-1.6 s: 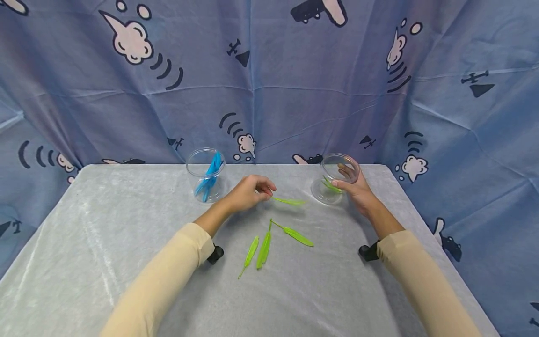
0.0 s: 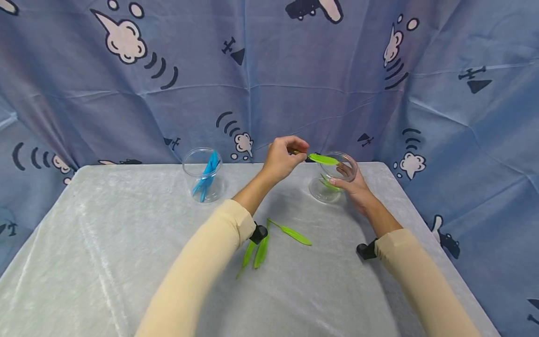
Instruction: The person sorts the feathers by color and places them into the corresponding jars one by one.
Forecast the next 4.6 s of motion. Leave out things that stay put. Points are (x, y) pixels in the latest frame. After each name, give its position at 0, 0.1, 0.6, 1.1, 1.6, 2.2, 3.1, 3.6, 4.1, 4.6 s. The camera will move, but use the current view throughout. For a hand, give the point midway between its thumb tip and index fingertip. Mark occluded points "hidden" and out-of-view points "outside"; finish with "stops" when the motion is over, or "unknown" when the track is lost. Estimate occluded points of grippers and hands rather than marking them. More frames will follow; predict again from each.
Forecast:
green feather: (323, 159) (323, 161) (335, 168) (332, 182) (330, 186) (330, 186) hidden hidden hidden hidden
green feather: (294, 235) (294, 235) (294, 235) (294, 235) (294, 235) (294, 235) (294, 234) (294, 232) (297, 225) (305, 209)
left hand: (316, 153) (319, 153) (333, 157) (338, 162) (322, 175) (296, 204) (287, 223) (287, 222) (290, 214) (296, 197)

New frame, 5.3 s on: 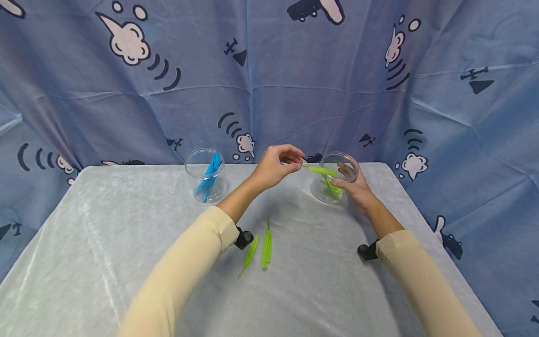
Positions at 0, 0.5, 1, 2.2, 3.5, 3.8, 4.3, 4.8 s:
green feather: (321, 170) (329, 162) (334, 173) hidden hidden hidden hidden hidden
left hand: (312, 162) (325, 155) (334, 160) (314, 185) (268, 229) (269, 235) stops

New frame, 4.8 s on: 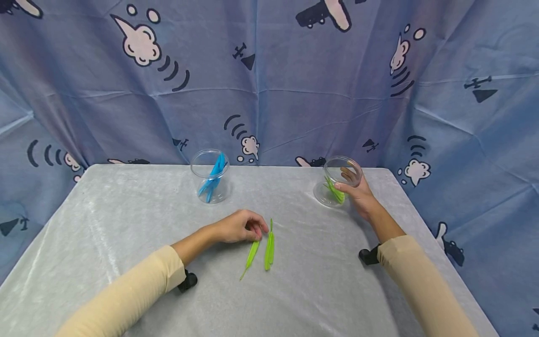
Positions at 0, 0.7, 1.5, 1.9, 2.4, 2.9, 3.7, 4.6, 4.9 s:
green feather: (252, 256) (268, 220) (291, 190) (301, 175) (315, 163) (326, 161) (340, 175) hidden hidden
left hand: (272, 236) (283, 202) (297, 172) (302, 158) (311, 148) (322, 149) (342, 163) (332, 177) (312, 186)

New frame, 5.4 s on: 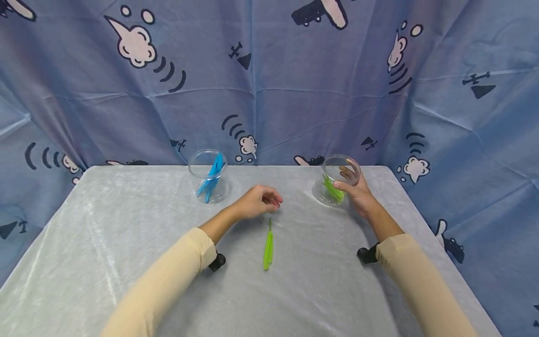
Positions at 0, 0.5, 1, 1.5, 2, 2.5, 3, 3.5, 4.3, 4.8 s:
green feather: (269, 248) (269, 248) (269, 248) (282, 244) (295, 217) (304, 195) (315, 176) (325, 162) (335, 172) (344, 172)
left hand: (289, 206) (284, 220) (283, 223) (284, 223) (287, 207) (294, 184) (303, 167) (315, 155) (330, 156) (343, 157)

